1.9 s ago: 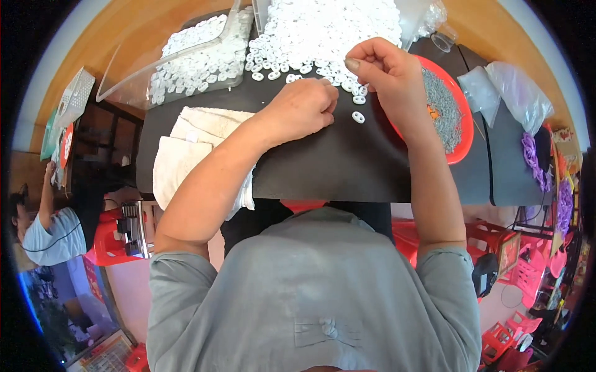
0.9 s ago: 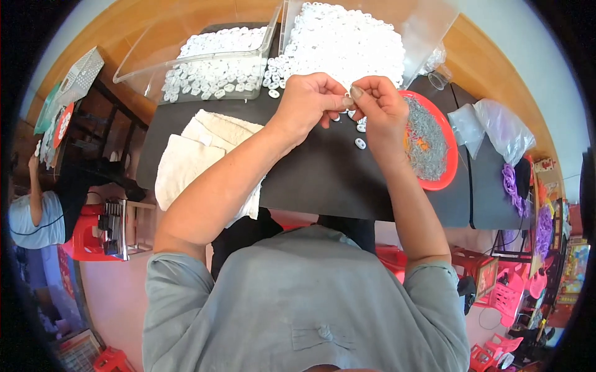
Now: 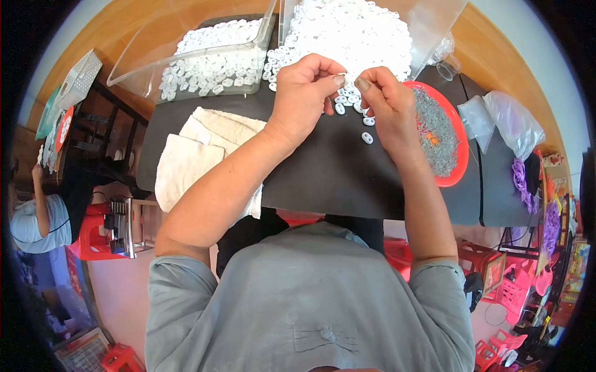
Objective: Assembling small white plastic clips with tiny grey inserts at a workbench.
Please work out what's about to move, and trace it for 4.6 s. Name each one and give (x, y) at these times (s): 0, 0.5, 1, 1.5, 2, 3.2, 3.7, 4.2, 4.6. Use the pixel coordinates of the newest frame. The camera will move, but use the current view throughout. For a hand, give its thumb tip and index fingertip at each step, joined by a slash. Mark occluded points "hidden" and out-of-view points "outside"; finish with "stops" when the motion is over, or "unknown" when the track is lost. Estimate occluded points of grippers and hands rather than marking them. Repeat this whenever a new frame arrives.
white oval plastic clip: (342, 74) (346, 78) (346, 81) (343, 79) (349, 84) (340, 80) (347, 84) (342, 78) (330, 65)
white oval plastic clip: (367, 138) (367, 138) (367, 138) (367, 138) (367, 138) (367, 138) (353, 127) (338, 116) hidden
left hand: (343, 77)/(343, 76) (346, 81)/(347, 80) (345, 84)/(347, 84) (343, 81)/(342, 81) (348, 88)/(346, 92) (342, 82)/(338, 87) (348, 87)/(345, 92) (338, 75)/(341, 79) (320, 61)/(326, 63)
right hand: (360, 82)/(360, 86) (359, 81)/(360, 88) (355, 85)/(357, 89) (353, 86)/(350, 88) (359, 88)/(357, 87) (367, 88)/(365, 84) (367, 139)/(373, 137) (344, 121)/(344, 113) (312, 99)/(308, 94)

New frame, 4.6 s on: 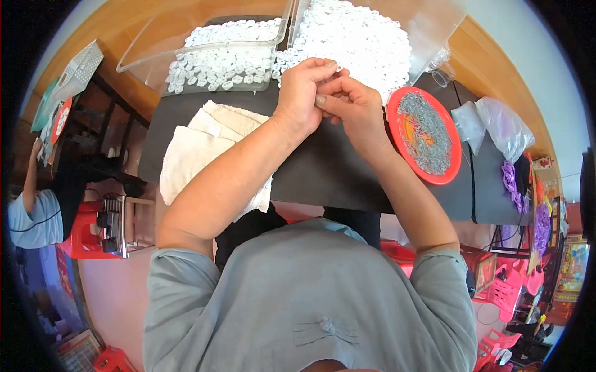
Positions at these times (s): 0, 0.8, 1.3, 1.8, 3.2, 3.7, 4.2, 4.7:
white oval plastic clip: (338, 68) (346, 80) (349, 80) (352, 78) (344, 85) hidden hidden hidden
white oval plastic clip: hidden (329, 109) (329, 109) (329, 109) (329, 109) (329, 109) (317, 120) (341, 88)
left hand: (329, 64)/(334, 66) (341, 74)/(343, 80) (344, 77)/(344, 85) (347, 76)/(349, 82) (341, 82)/(342, 88) (328, 69)/(328, 72) (326, 65)/(325, 67) (325, 64)/(325, 66)
right hand: (321, 98)/(317, 94) (371, 77)/(363, 70) (369, 80)/(362, 72) (362, 80)/(363, 76) (351, 89)/(351, 88) (345, 92)/(346, 90) (326, 119)/(325, 118) (339, 97)/(340, 96)

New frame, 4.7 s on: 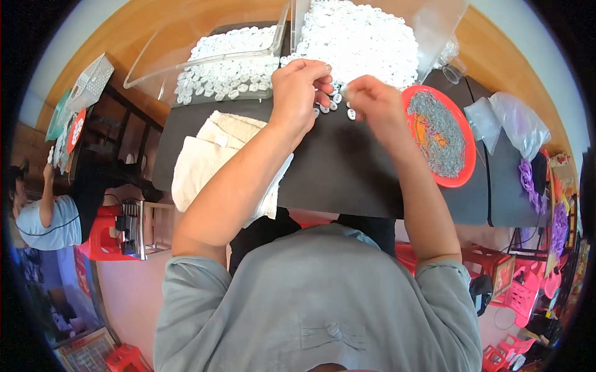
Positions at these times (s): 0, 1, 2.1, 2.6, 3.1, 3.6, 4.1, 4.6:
left hand: (327, 67)/(328, 69) (350, 78)/(354, 85) (346, 79)/(345, 80) (344, 78)/(343, 80) (344, 78)/(345, 81) (361, 87)/(359, 77) (369, 96)/(364, 77) (374, 105)/(364, 83)
right hand: (344, 99)/(346, 98) (365, 75)/(362, 77) (367, 75)/(361, 81) unknown

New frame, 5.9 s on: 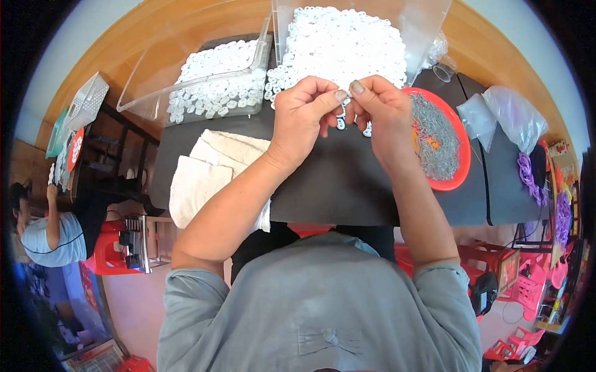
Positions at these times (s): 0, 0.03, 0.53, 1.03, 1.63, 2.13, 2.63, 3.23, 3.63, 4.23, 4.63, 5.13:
white oval plastic clip: (346, 96) (346, 96) (338, 91) (334, 88) (344, 91) (338, 89) (337, 87) (338, 87) (339, 88) (343, 91) (347, 85) (345, 100)
left hand: (340, 92)/(338, 95) (340, 92)/(338, 96) (336, 94)/(338, 101) (328, 91)/(330, 99) (337, 92)/(338, 99) (334, 89)/(333, 99) (332, 88)/(332, 98) (334, 88)/(333, 95) (334, 89)/(333, 95) (337, 88)/(337, 95) (344, 92)/(343, 93) (355, 114)/(352, 93)
right hand: (355, 84)/(352, 97) (354, 85)/(351, 97) (347, 90)/(344, 96) (368, 82)/(362, 84) (353, 90)/(352, 88) (348, 90)/(348, 88) (360, 85)/(355, 77) (356, 86)/(356, 75) (361, 85)/(359, 74) (355, 88)/(349, 78) (361, 83)/(351, 84) (355, 94)/(349, 101)

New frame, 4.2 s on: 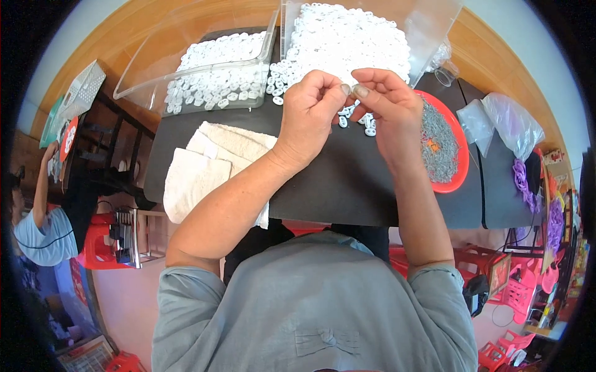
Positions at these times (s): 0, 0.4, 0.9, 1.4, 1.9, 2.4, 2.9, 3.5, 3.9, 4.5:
white oval plastic clip: (351, 89) (356, 84) (353, 98) (349, 104) (357, 88) (351, 88) (345, 89) (349, 91) (344, 85) (348, 87)
left hand: (346, 86)/(345, 93) (352, 90)/(351, 91) (363, 113)/(361, 92) (363, 115)/(357, 103) (354, 96)/(348, 89) (350, 94)/(348, 100) (341, 91)/(340, 98) (348, 91)/(345, 99) (342, 85)/(341, 93) (346, 87)/(343, 94)
right hand: (363, 87)/(357, 77) (369, 83)/(359, 83) (365, 93)/(357, 100) (360, 100)/(357, 111) (363, 86)/(359, 94) (358, 88)/(353, 87) (369, 85)/(364, 82) (357, 91)/(358, 90) (364, 84)/(362, 82) (368, 85)/(361, 73)

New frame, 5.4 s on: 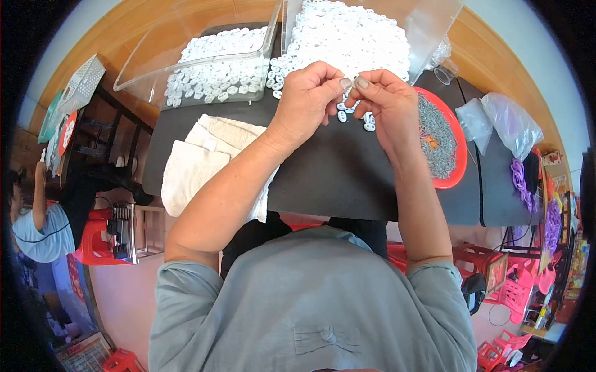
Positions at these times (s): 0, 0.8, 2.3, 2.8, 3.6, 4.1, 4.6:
white oval plastic clip: (351, 82) (345, 84) (341, 121) (341, 122) (361, 112) (362, 112) hidden
left hand: (347, 82)/(345, 87) (346, 85)/(342, 93) (345, 65)/(341, 75) (347, 74)/(345, 81) (364, 122)/(359, 112) (365, 121)/(359, 110) (329, 78)/(325, 78)
right hand: (361, 79)/(354, 80) (355, 80)/(351, 86) (341, 123)/(347, 119) (340, 118)/(347, 116) (370, 106)/(373, 120) (371, 107)/(365, 115) outside

